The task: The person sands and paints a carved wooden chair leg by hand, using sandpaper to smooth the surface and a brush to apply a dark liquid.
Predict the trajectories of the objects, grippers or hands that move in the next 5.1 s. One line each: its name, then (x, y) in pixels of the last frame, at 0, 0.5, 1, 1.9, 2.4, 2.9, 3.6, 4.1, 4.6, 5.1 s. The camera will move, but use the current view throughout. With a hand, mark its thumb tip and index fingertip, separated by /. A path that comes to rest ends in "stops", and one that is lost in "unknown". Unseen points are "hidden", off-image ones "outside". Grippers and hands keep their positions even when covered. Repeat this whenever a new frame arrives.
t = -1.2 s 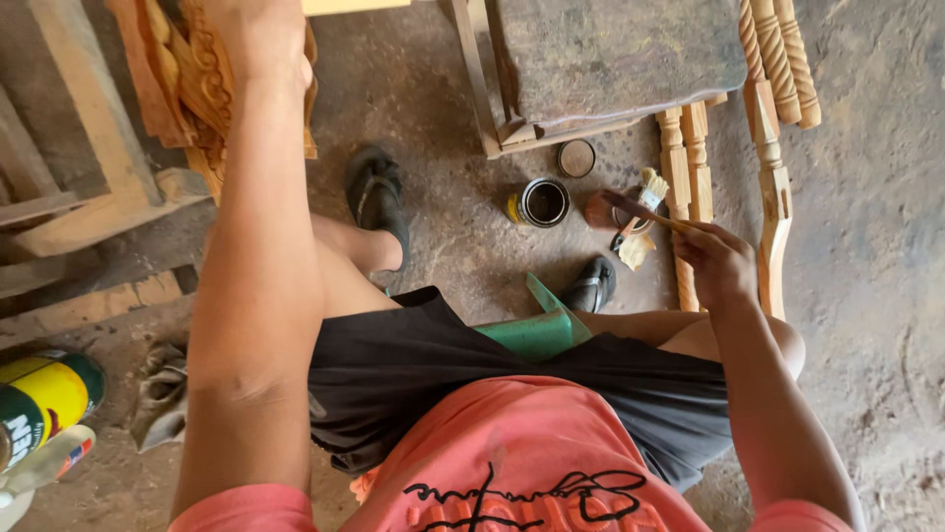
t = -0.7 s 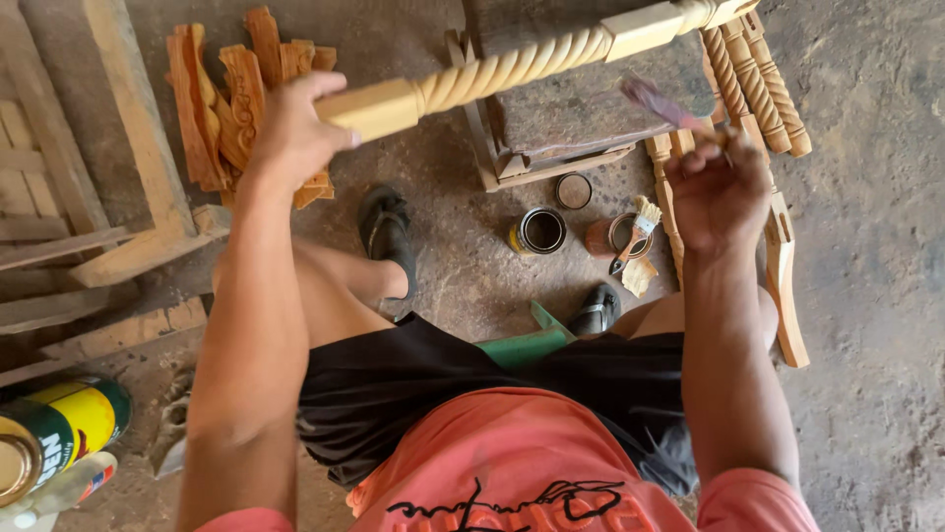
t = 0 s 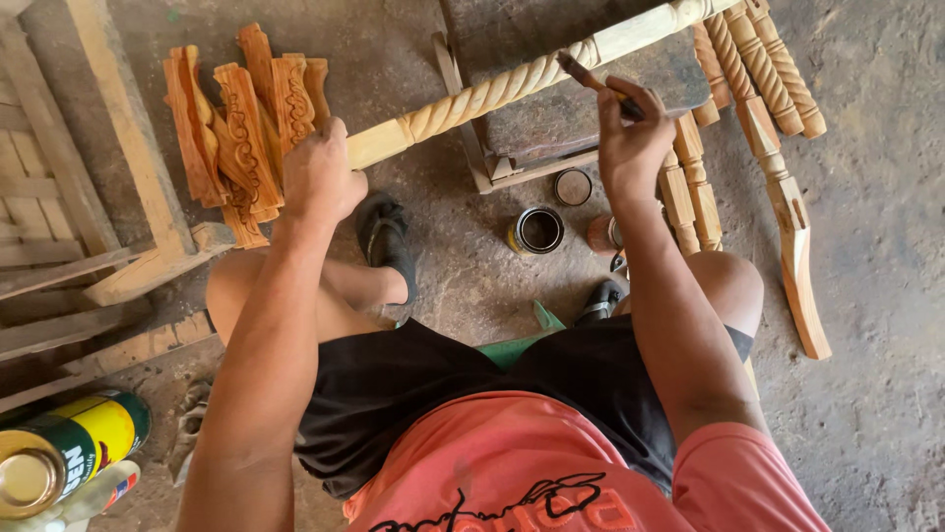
small dark-stained paintbrush: (598, 86) (616, 70) (584, 82) (612, 72) (580, 86) (618, 63) (632, 59) (569, 77) (561, 80) (517, 102)
left hand: (349, 167)/(340, 139) (363, 169)/(344, 135) (346, 139)/(340, 121) (360, 160)/(342, 129) (382, 164)/(350, 136) (384, 171)/(351, 146) (376, 164)/(349, 130) (378, 169)/(349, 139) (373, 160)/(347, 129) (359, 147)/(346, 125)
right hand: (606, 91)/(605, 88) (614, 72)/(612, 72) (600, 78)/(598, 77) (606, 80)/(603, 81) (590, 90)/(591, 86) (610, 75)/(608, 75) (637, 64)/(635, 59) (576, 78)/(571, 78) (575, 71)/(570, 80) (526, 105)/(526, 111)

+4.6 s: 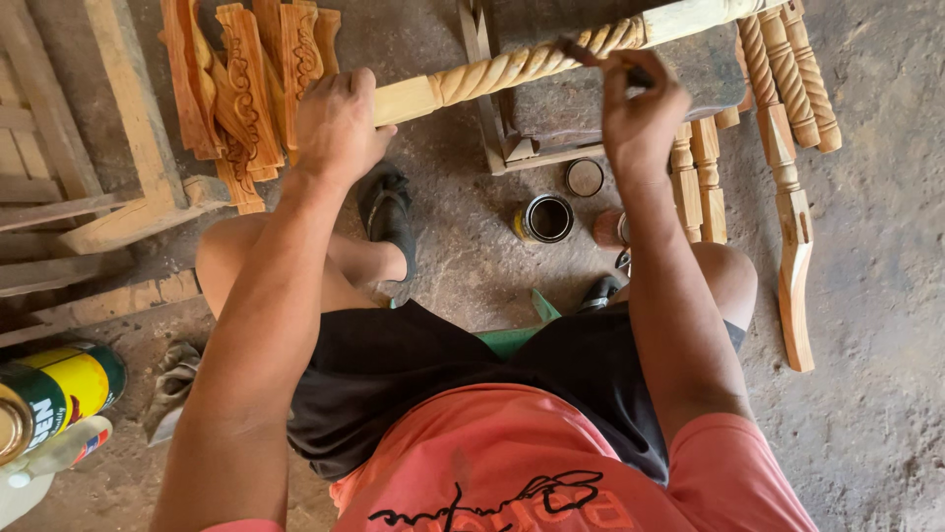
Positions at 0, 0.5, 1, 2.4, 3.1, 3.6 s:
small dark-stained paintbrush: (601, 64) (553, 83) (528, 104) (628, 68) (600, 75) (666, 65)
left hand: (390, 129)/(368, 93) (377, 114)/(367, 88) (381, 114)/(367, 91) (404, 136)/(375, 96) (411, 137)/(387, 106) (399, 133)/(389, 108)
right hand: (618, 56)/(610, 65) (563, 87)/(561, 93) (532, 118)/(528, 105) (632, 68)/(627, 71) (604, 77)/(601, 79) (669, 67)/(672, 63)

